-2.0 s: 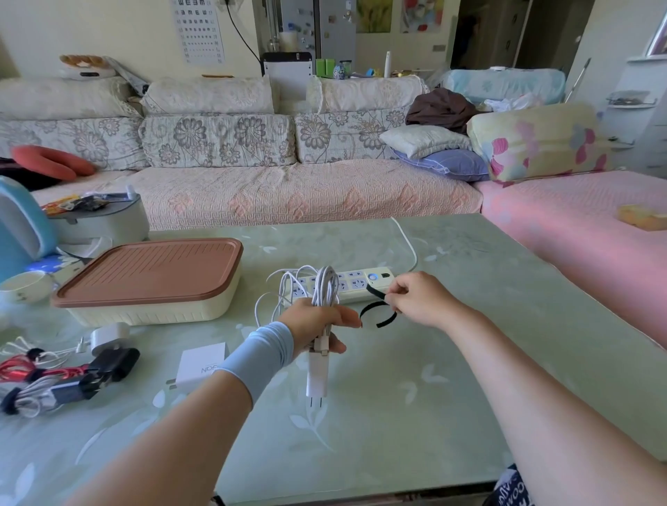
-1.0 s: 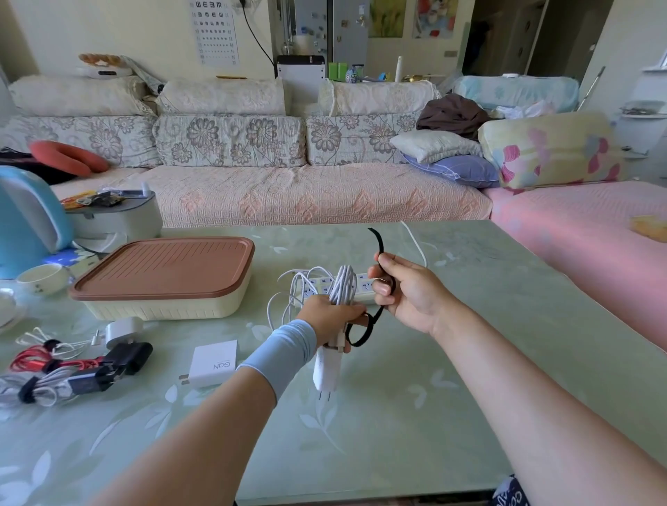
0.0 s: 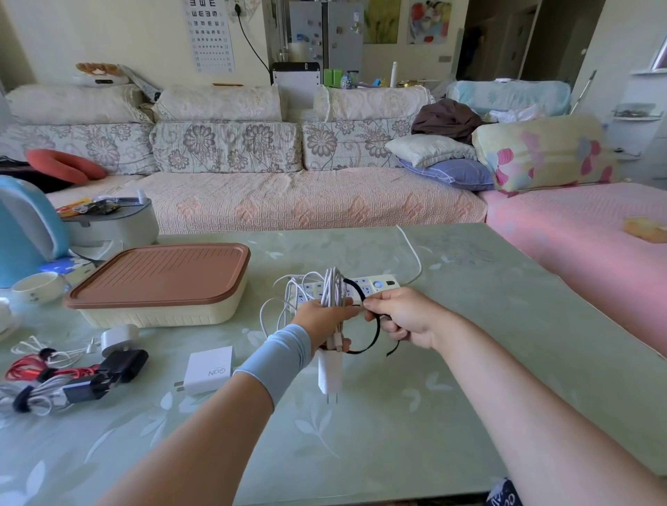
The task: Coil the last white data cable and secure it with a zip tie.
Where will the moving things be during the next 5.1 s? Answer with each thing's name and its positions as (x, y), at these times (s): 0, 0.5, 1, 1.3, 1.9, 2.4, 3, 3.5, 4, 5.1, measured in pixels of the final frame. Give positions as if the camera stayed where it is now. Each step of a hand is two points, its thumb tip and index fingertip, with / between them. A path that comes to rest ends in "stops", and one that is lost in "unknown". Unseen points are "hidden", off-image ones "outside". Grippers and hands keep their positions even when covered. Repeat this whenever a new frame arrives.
coiled white cable with 90W charger: (332, 329) (318, 337) (328, 352) (336, 357) (329, 340) (326, 336) (319, 330) (310, 331) (312, 344) (320, 333)
black cable tie strap: (368, 304) (376, 296) (339, 267) (345, 274) (345, 256) (318, 309) (315, 309) (321, 316) (322, 336) (327, 325)
black cable tie strap: (371, 336) (398, 318) stops
left hand: (360, 313)/(353, 306) (348, 324)/(348, 326) (358, 348)/(356, 358) (364, 350)/(364, 356) (357, 329)/(344, 341) (342, 328)/(344, 334) (311, 292)/(331, 322) (311, 288)/(323, 323) (325, 308)/(322, 350) (325, 299)/(323, 320)
right hand: (367, 306)/(365, 310) (376, 296)/(376, 299) (349, 267)/(346, 273) (351, 276)/(351, 283) (353, 264)/(352, 271) (319, 309)/(333, 316) (321, 310)/(332, 315) (335, 328)/(334, 334) (352, 319)/(346, 326) (325, 312)/(320, 293)

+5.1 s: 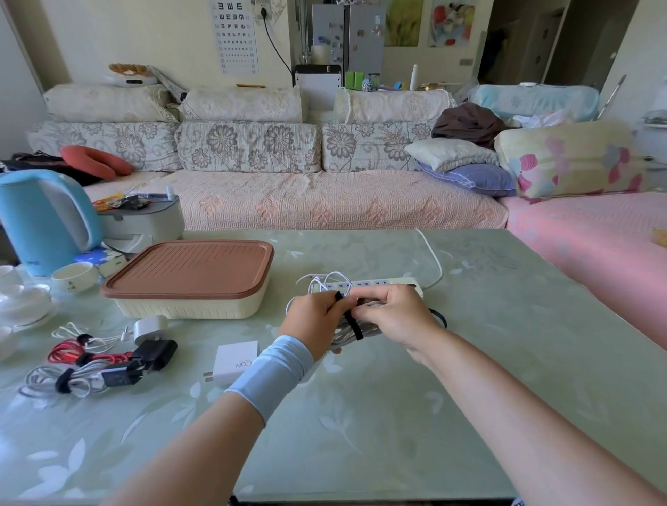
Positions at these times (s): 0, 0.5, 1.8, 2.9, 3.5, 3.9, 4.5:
coiled white cable with 90W charger: (346, 332) (349, 334) (345, 336) (332, 350) (351, 344) (360, 356) (339, 357)
black cable tie strap: (353, 324) (354, 330) (336, 331) (342, 343) (348, 344) (360, 355) (350, 333)
left hand: (352, 299)/(349, 319) (351, 299)/(346, 323) (337, 289)/(320, 317) (341, 319)/(338, 341) (357, 302)/(338, 326) (370, 319)/(352, 336) (341, 316)/(342, 336)
right hand: (352, 311)/(346, 292) (357, 309)/(354, 299) (339, 325)/(341, 294) (356, 336)/(365, 338) (369, 334)/(350, 331) (360, 339)/(354, 330) (348, 320)/(344, 320)

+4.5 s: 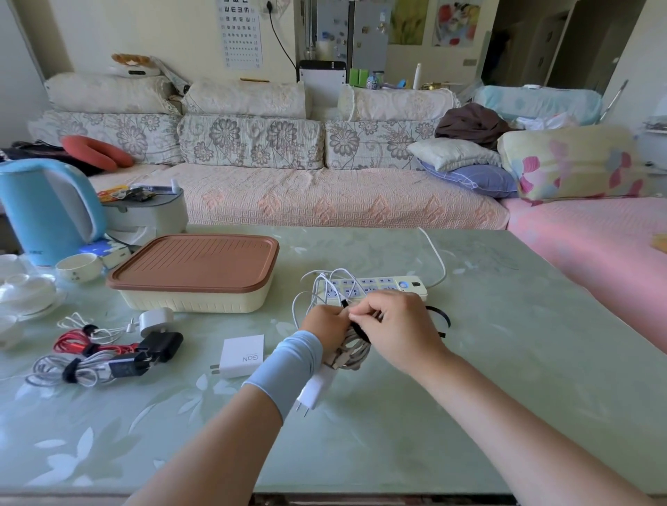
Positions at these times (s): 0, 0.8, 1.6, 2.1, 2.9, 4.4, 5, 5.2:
coiled white cable with 90W charger: (346, 353) (338, 352) (354, 339) (354, 329) (357, 331) (349, 336) (331, 327) (321, 330)
black cable tie strap: (357, 329) (345, 320) (368, 321) (365, 312) (368, 311) (349, 308) hidden hidden
left hand: (348, 312)/(348, 332) (346, 301)/(343, 323) (363, 320)/(365, 319) (354, 308)/(354, 316) (366, 322)/(368, 306) (358, 309)/(353, 325) (340, 313)/(337, 304) (329, 319)/(324, 312)
right hand: (356, 316)/(352, 316) (352, 340)/(349, 336) (369, 336)/(368, 315) (362, 326)/(365, 301) (362, 325)/(362, 285) (369, 313)/(367, 320) (331, 345)/(329, 309) (321, 362)/(318, 337)

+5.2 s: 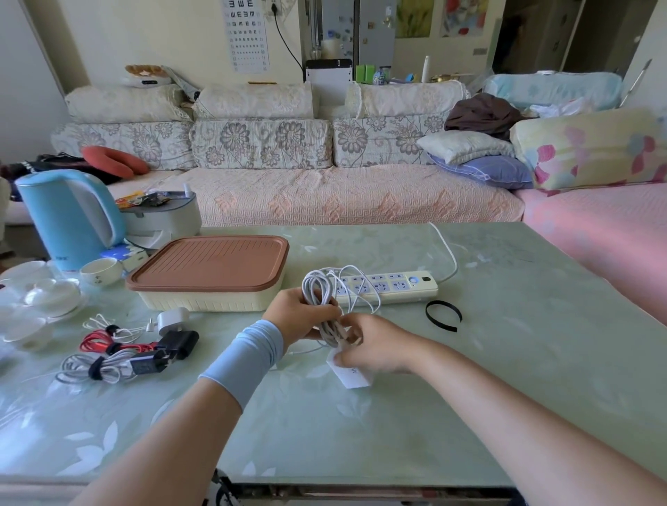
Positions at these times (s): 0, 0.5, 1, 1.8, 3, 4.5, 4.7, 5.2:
coiled white cable with 90W charger: (329, 326) (255, 327) (96, 395) (89, 392) (92, 397) stops
loose white data cable with charger: (356, 292) (356, 292) (356, 292) (356, 292) (342, 314) (343, 309) (340, 307) (337, 319)
left hand: (338, 315)/(333, 308) (252, 306)/(244, 292) (91, 380)/(80, 369) (81, 379)/(91, 366) (359, 367)/(341, 373) (323, 274)/(311, 296) (290, 265)/(285, 287) (258, 298)/(264, 302)
right hand: (331, 357)/(328, 333) (278, 334)/(275, 325) (148, 413)/(146, 377) (123, 414)/(128, 374) (344, 352)/(340, 354) (340, 309)/(348, 315) (355, 299)/(392, 310) (351, 319)/(359, 331)

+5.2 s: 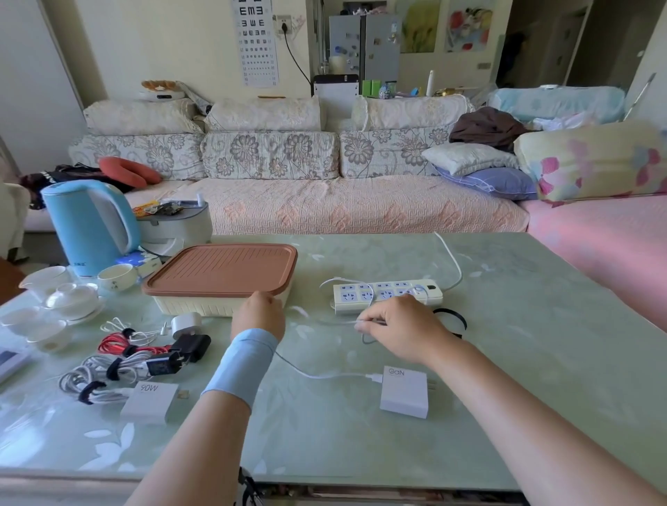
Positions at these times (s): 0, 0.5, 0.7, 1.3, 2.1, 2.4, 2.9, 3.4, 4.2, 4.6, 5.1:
loose white data cable with charger: (344, 326) (343, 328) (347, 318) (353, 328) (343, 299) (343, 301) (350, 319) (345, 300) (337, 307) (343, 300) (335, 300)
left hand: (268, 303)/(274, 307) (341, 311)/(323, 312) (341, 302)/(342, 295) (334, 312)/(358, 306) (258, 251)/(255, 294) (273, 286)/(288, 261) (366, 302)/(337, 321) (264, 249)/(274, 270) (308, 256)/(308, 281) (252, 249)/(265, 273) (309, 292)/(345, 265)
right hand: (358, 323)/(366, 335) (345, 314)/(364, 332) (352, 306)/(356, 324) (351, 291)/(359, 320) (362, 309)/(367, 320) (353, 304)/(364, 321) (356, 316)/(381, 323) (361, 319)/(370, 320) (337, 316)/(333, 317) (359, 318)/(362, 332) (339, 302)/(345, 313)

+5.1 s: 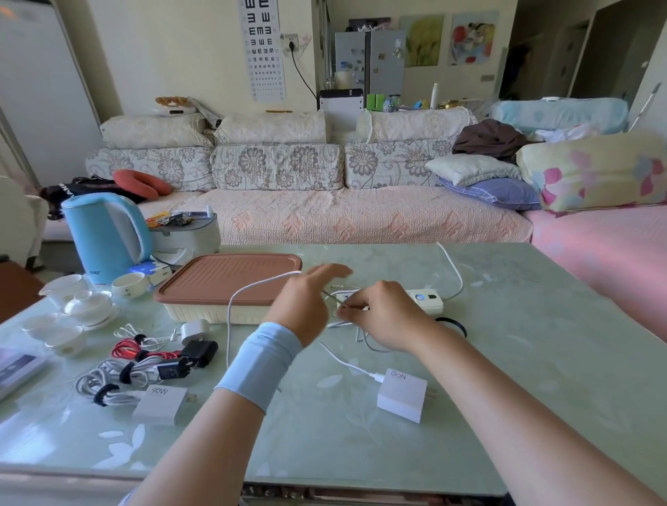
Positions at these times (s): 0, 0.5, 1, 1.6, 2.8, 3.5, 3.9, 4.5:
loose white data cable with charger: (336, 308) (317, 305) (277, 326) (275, 304) (280, 324) (254, 347) (258, 340) (265, 349)
left hand: (312, 300)/(346, 274) (284, 290)/(267, 307) (221, 282)/(230, 299) (147, 257)/(159, 275) (156, 255)/(167, 277) (269, 287)/(247, 303) (223, 247)/(214, 270) (279, 288)/(273, 292)
right hand: (340, 310)/(346, 320) (350, 279)/(344, 292) (302, 301)/(285, 266) (303, 309)/(315, 336) (299, 336)/(307, 356) (282, 321)/(275, 319) (297, 307)/(288, 314) (278, 307)/(272, 283)

